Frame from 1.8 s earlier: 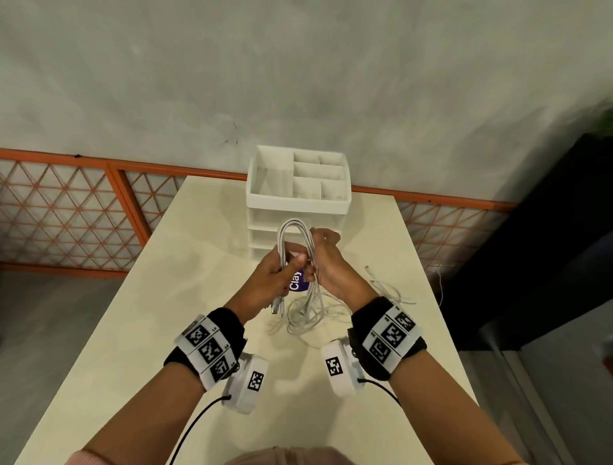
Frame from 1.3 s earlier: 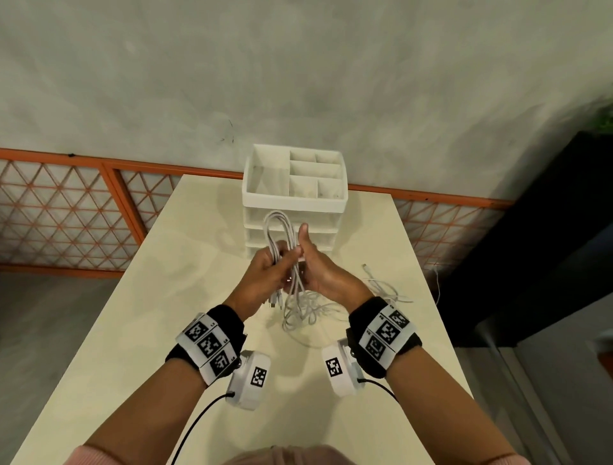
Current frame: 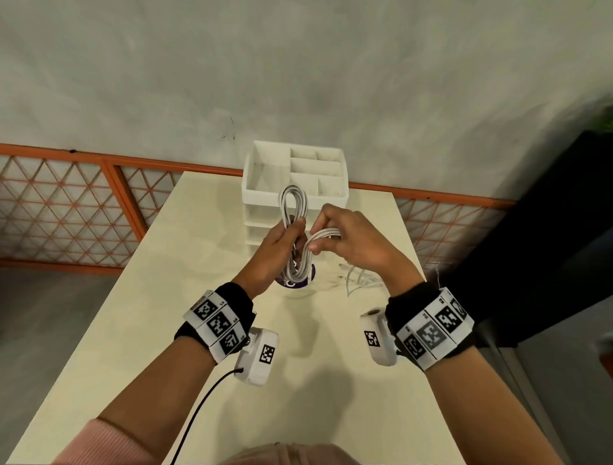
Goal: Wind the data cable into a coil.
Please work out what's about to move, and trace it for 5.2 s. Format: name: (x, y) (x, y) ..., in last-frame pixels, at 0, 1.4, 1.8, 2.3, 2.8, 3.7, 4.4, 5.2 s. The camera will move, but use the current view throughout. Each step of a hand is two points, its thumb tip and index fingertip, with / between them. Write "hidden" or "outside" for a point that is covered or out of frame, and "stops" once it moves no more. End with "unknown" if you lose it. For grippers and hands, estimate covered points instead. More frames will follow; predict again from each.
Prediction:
white data cable bundle: (296, 240) (316, 263) (293, 258) (294, 258) (302, 257) (270, 234) (271, 250) (292, 246)
left hand: (302, 219)/(302, 243) (327, 264)/(311, 286) (299, 258)/(289, 278) (307, 250)/(300, 276) (318, 248)/(331, 261) (269, 213)/(279, 224) (272, 215)/(275, 225) (307, 226)/(312, 249)
right hand: (309, 246)/(314, 235) (304, 236)/(320, 222) (331, 233)/(326, 234) (323, 226)/(316, 217) (318, 229)/(315, 219) (291, 265)/(282, 242) (304, 290)/(286, 267) (296, 274)/(308, 230)

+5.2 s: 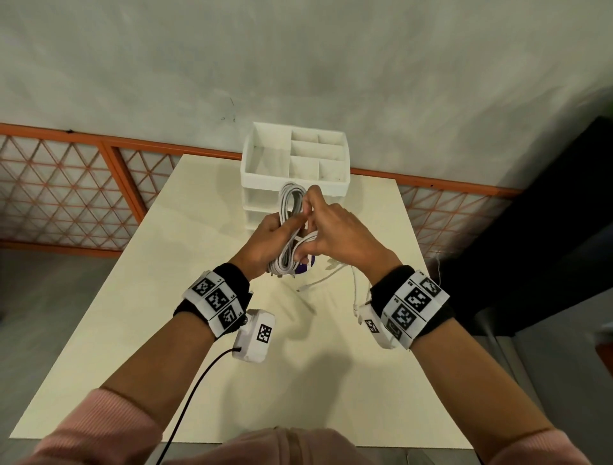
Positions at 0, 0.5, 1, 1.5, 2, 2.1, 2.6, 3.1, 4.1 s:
white data cable bundle: (290, 230) (292, 245) (294, 251) (304, 266) (291, 249) (292, 245) (292, 244) (289, 235) (278, 242)
left hand: (306, 210)/(310, 234) (308, 240)/(303, 255) (307, 224)/(306, 260) (324, 261)/(311, 275) (298, 241)/(300, 256) (300, 236)/(301, 255) (301, 227)/(305, 249) (299, 218)/(300, 239) (288, 229)/(285, 247)
right hand: (294, 259)/(307, 214) (306, 268)/(318, 240) (307, 229)/(327, 244) (294, 236)/(315, 218) (333, 209)/(326, 223) (330, 212)/(322, 233) (303, 232)/(294, 231) (311, 216)/(305, 194) (321, 226)/(312, 217)

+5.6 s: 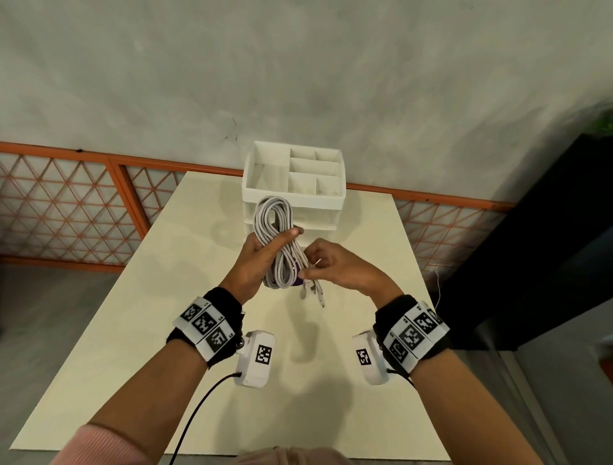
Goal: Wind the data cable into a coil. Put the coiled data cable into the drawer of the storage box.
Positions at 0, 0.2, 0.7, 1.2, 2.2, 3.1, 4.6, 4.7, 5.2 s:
white data cable bundle: (280, 244) (283, 245) (274, 239) (285, 240) (272, 243) (281, 269) (305, 227) (288, 225) (283, 239)
clear plastic drawer: (287, 247) (287, 247) (287, 247) (287, 247) (287, 247) (287, 247) (281, 241) (279, 241) (275, 242)
left hand: (295, 231)/(304, 233) (299, 233)/(313, 239) (292, 225)/(291, 235) (309, 233)/(308, 231) (280, 211)/(283, 226) (266, 226)/(261, 239) (279, 258)/(295, 265) (278, 259)/(294, 266) (278, 263)/(292, 272)
right hand: (298, 274)/(302, 259) (302, 269)/(304, 262) (290, 271)/(278, 261) (271, 284)/(267, 252) (279, 282)/(283, 275) (289, 288)/(286, 278) (317, 254)/(319, 250) (303, 249)/(303, 245) (297, 260)/(300, 259)

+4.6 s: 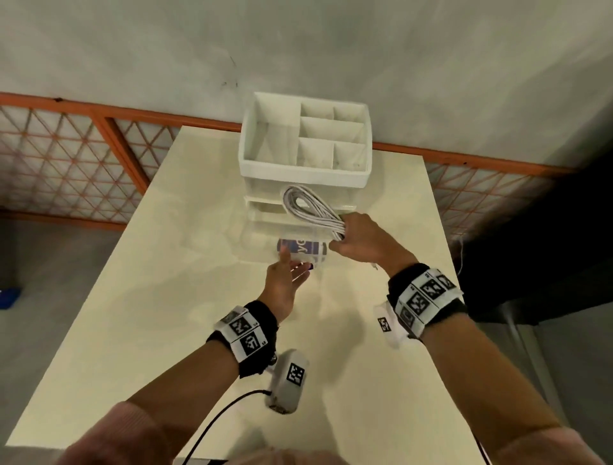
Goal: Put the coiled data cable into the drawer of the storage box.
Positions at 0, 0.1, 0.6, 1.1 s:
white data cable bundle: (318, 213) (297, 208) (291, 221) (282, 223)
right hand: (331, 246)/(334, 243) (314, 239)/(314, 232) (308, 248)/(311, 245) (300, 240)/(308, 238)

